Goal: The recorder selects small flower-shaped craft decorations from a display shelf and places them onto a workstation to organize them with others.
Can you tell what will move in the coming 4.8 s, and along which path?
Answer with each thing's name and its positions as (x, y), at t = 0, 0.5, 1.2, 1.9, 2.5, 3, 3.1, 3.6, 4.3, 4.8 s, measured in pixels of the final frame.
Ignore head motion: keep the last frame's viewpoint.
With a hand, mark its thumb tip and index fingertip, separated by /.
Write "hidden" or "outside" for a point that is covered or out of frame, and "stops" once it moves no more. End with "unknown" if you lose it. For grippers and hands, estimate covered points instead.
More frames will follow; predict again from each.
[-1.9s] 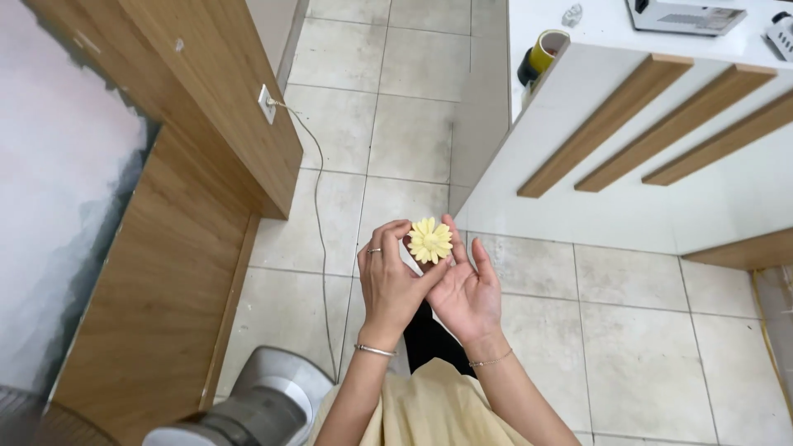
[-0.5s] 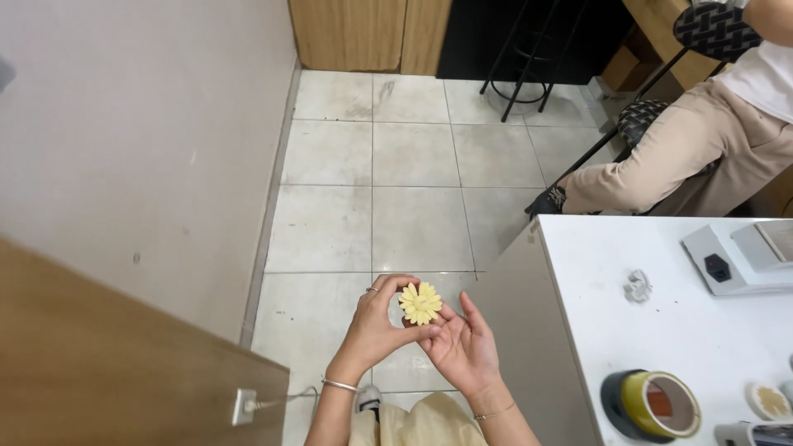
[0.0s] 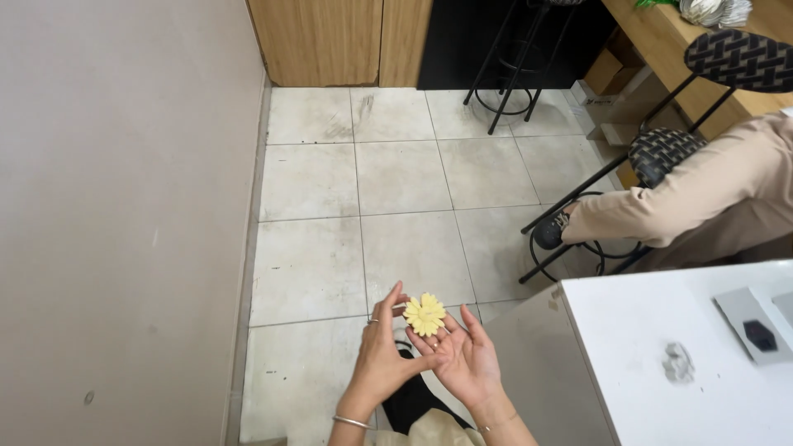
yellow daisy decoration: (425, 315) (452, 118) (461, 15) outside outside outside outside (744, 31) (781, 79) (781, 76)
left hand: (442, 361)/(398, 281) (443, 161)/(414, 117) (459, 49)/(462, 28) (528, 17)/(534, 5) (617, 2)/outside outside outside (710, 10)/(718, 13) (756, 28)/(754, 30) (759, 34)/(758, 36)
right hand: (465, 308)/(425, 301) (484, 127)/(456, 120) (485, 37)/(464, 31) (556, 16)/(541, 13) (632, 3)/(623, 4) (699, 13)/(693, 16) (706, 13)/(701, 16) (740, 49)/(734, 55) (773, 91)/(772, 100) (771, 89)/(771, 97)

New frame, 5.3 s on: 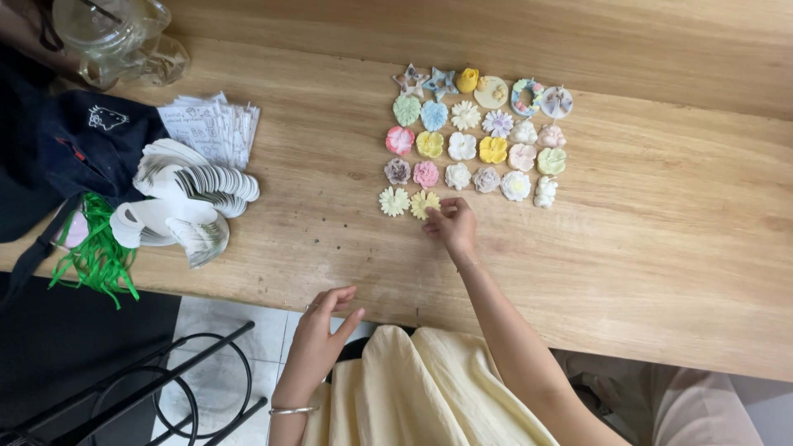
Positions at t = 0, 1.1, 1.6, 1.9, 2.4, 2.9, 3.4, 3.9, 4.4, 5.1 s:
left hand: (362, 313)/(352, 290) (292, 398)/(278, 380) outside outside outside outside outside outside outside outside
right hand: (429, 207)/(440, 203) (364, 274)/(356, 272) outside outside outside outside outside outside outside outside

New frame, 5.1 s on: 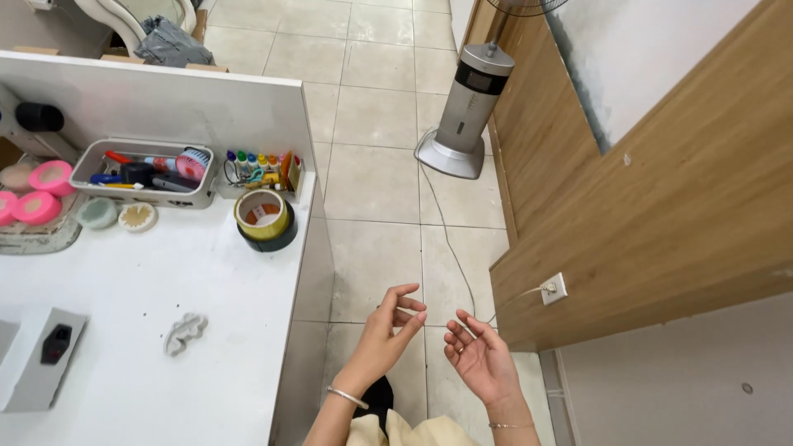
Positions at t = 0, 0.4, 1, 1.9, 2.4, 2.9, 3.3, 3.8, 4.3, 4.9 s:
left hand: (423, 315)/(416, 289) (415, 174)/(415, 168) (426, 81)/(425, 83) outside outside outside outside outside outside outside
right hand: (473, 319)/(459, 314) (466, 189)/(454, 185) (458, 95)/(450, 95) (402, 7)/(397, 7) outside outside outside outside outside outside

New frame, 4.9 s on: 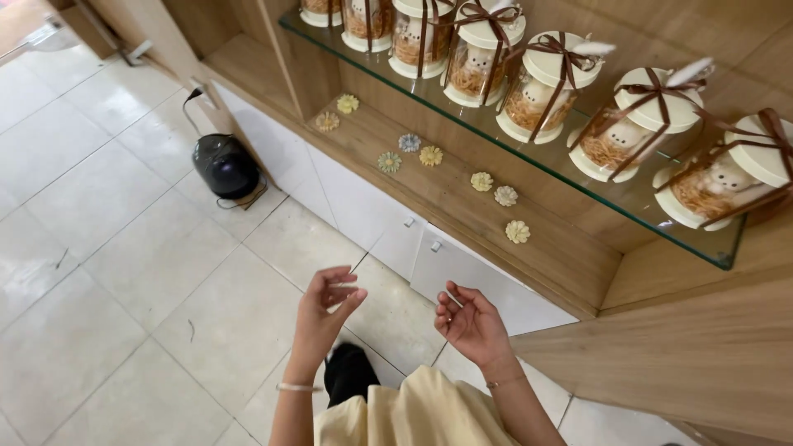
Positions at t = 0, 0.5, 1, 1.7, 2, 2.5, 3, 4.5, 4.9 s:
pale green daisy decoration with yellow center: (389, 162) (389, 162) (394, 170) (388, 166) (382, 212) (347, 410) outside outside hidden
left hand: (363, 292)/(349, 270) (369, 197)/(367, 163) (384, 190)/(393, 160) (388, 179)/(390, 153) (374, 225)/(390, 193) (326, 416)/(371, 396) outside outside unknown
right hand: (460, 289)/(451, 287) (451, 255)/(445, 247) (392, 249)/(387, 241) (370, 267)/(367, 255) (373, 286)/(374, 265) outside/(362, 415) outside outside unknown

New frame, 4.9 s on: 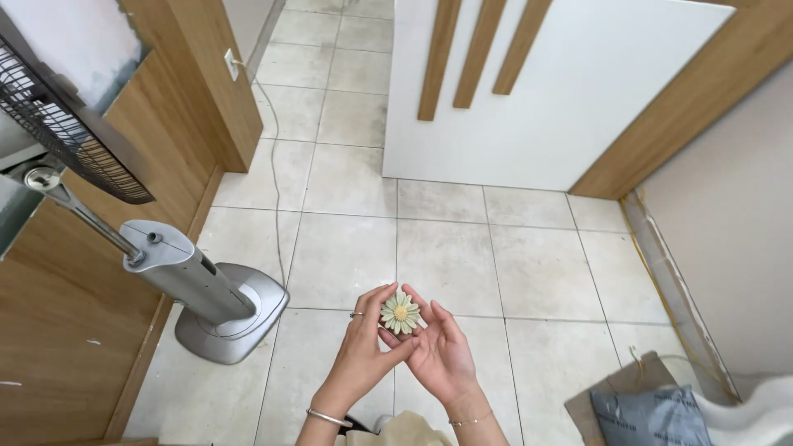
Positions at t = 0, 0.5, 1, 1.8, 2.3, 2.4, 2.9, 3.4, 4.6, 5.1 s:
pale green daisy decoration with yellow center: (400, 313) (381, 199) (339, 95) (334, 2) outside outside outside outside outside outside
left hand: (416, 344)/(392, 285) (390, 209)/(370, 181) (345, 103)/(331, 79) (340, 13)/outside outside outside outside outside outside outside
right hand: (436, 307)/(404, 289) (407, 187)/(383, 180) (364, 93)/(343, 88) outside outside outside outside outside outside outside

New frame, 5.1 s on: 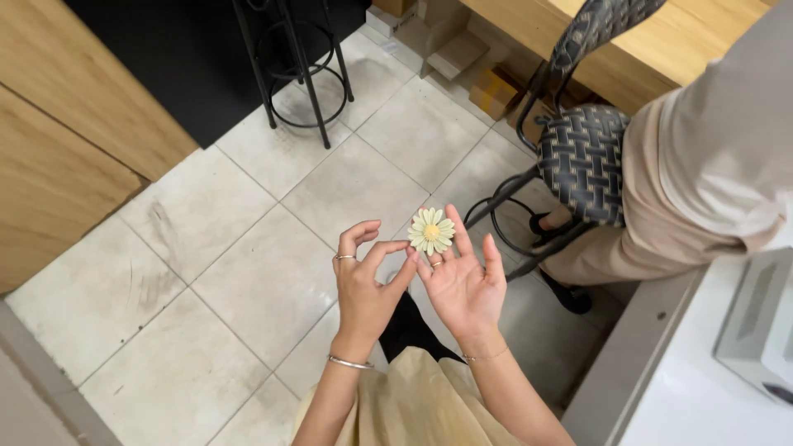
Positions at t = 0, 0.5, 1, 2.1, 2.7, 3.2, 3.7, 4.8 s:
pale green daisy decoration with yellow center: (431, 232) (454, 82) outside outside outside outside outside outside
left hand: (416, 260)/(404, 247) (439, 104)/(436, 91) (419, 30)/(423, 36) outside outside outside outside outside
right hand: (489, 235)/(447, 206) (507, 79)/(467, 63) outside outside outside outside outside outside

